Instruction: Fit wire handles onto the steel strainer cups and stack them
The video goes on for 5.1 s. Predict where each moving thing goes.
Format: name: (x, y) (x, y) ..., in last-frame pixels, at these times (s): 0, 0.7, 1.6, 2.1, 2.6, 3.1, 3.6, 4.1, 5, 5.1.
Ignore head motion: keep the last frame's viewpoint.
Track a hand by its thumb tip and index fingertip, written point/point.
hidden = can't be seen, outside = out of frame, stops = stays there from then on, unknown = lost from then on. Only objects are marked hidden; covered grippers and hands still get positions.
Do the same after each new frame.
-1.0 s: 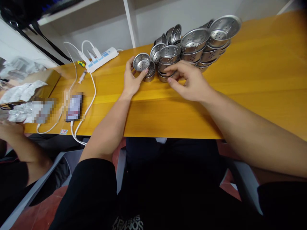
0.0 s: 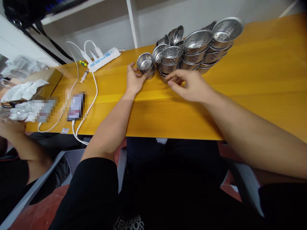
perforated steel strainer cup: (198, 42) (198, 42) (198, 42) (198, 42) (198, 42) (197, 41) (206, 22) (160, 68) (163, 76) (162, 75)
left hand: (149, 71)/(137, 62) (149, 73)/(139, 65) (148, 71)/(139, 62) (152, 71)/(138, 54) (149, 68)/(134, 55) (148, 68)/(134, 57) (153, 66)/(135, 46) (169, 81)/(162, 55) (170, 86)/(167, 68) (169, 86)/(166, 67)
right hand: (164, 86)/(163, 83) (162, 91)/(160, 78) stops

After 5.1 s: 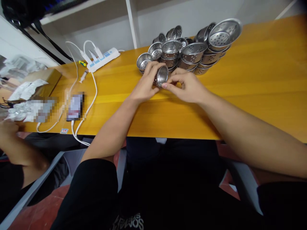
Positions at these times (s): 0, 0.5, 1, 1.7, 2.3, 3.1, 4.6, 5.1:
perforated steel strainer cup: (144, 62) (144, 62) (144, 62) (141, 58) (164, 76) (163, 78) hidden hidden
perforated steel strainer cup: (162, 75) (138, 75) (123, 74) (122, 78) stops
right hand: (160, 87)/(163, 90) (165, 106)/(169, 102) (165, 99)/(169, 97) (163, 94)/(165, 95) (163, 93)/(158, 81) (165, 83)/(159, 78) (164, 101)/(170, 97) (164, 101)/(170, 97)

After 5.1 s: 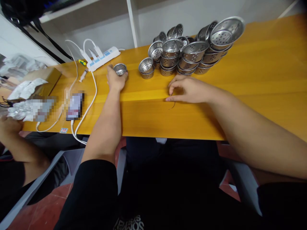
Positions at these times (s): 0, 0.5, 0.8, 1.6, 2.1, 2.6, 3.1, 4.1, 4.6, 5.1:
perforated steel strainer cup: (146, 66) (146, 66) (147, 66) (151, 64) (166, 79) (163, 81) (163, 80) (122, 59) (117, 66) (118, 67)
right hand: (164, 101)/(171, 96) (165, 105)/(171, 99) (164, 101)/(169, 97) (163, 92)/(163, 88) (163, 95)/(161, 88) (162, 95)/(165, 89) (164, 90)/(161, 86) (163, 98)/(167, 93) stops

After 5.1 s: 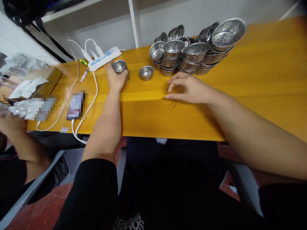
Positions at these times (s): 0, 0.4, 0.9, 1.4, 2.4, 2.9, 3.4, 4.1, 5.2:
perforated steel strainer cup: (146, 73) (146, 73) (147, 74) (163, 82) (160, 82) (115, 56) (117, 62) stops
perforated steel strainer cup: (196, 52) (196, 52) (196, 52) (196, 52) (196, 52) (196, 52) (196, 52) (196, 52) (181, 51)
left hand: (135, 97)/(130, 82) (147, 74)/(140, 59) (152, 81)/(145, 66) (168, 98)/(170, 73) (167, 96)/(167, 74) (123, 60)/(105, 51) (125, 75)/(127, 80) (122, 63)/(123, 62) (158, 78)/(151, 46)
right hand: (164, 99)/(168, 94) (166, 101)/(170, 96) (164, 97)/(167, 92) (163, 97)/(161, 92) (164, 95)/(169, 91) (164, 101)/(169, 96) (164, 101)/(170, 96) (165, 104)/(170, 98) (177, 69)/(177, 68)

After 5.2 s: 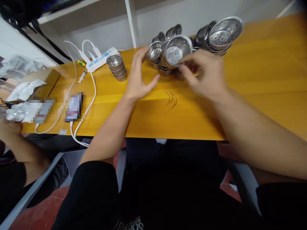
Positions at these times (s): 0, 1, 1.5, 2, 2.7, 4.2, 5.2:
perforated steel strainer cup: (178, 50) (162, 77) (163, 79) (141, 74) (129, 72) (129, 75) (129, 75)
perforated steel strainer cup: (187, 64) (187, 64) (187, 64) (187, 64) (187, 64) (163, 76) (159, 75)
left hand: (156, 78)/(148, 46) (165, 86)/(168, 65) (166, 88)/(168, 67) (147, 81)/(140, 70) (133, 79)/(123, 67) (165, 86)/(169, 64) (161, 87)/(166, 67)
right hand: (175, 69)/(174, 68) (162, 82)/(163, 81) (162, 84)/(167, 85) (160, 95)/(166, 91) (164, 104)/(170, 99) (163, 81)/(164, 82) (168, 76)/(168, 71)

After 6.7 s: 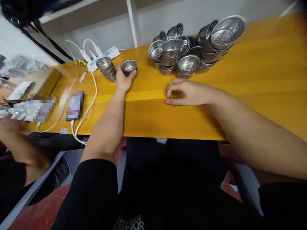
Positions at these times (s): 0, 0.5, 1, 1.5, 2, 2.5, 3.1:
perforated steel strainer cup: (189, 65) (189, 65) (188, 64) (171, 65) (166, 75) (165, 77) (166, 79)
left hand: (135, 73)/(126, 65) (135, 72)/(127, 68) (147, 66)/(131, 47) (170, 83)/(163, 60) (171, 86)/(167, 65) (170, 87)/(169, 69) (165, 88)/(172, 71)
right hand: (165, 104)/(169, 100) (166, 91)/(170, 90) (186, 74)/(183, 72) (174, 73)/(171, 72) (164, 85)/(161, 79) (165, 88)/(163, 89) (163, 88)/(172, 88)

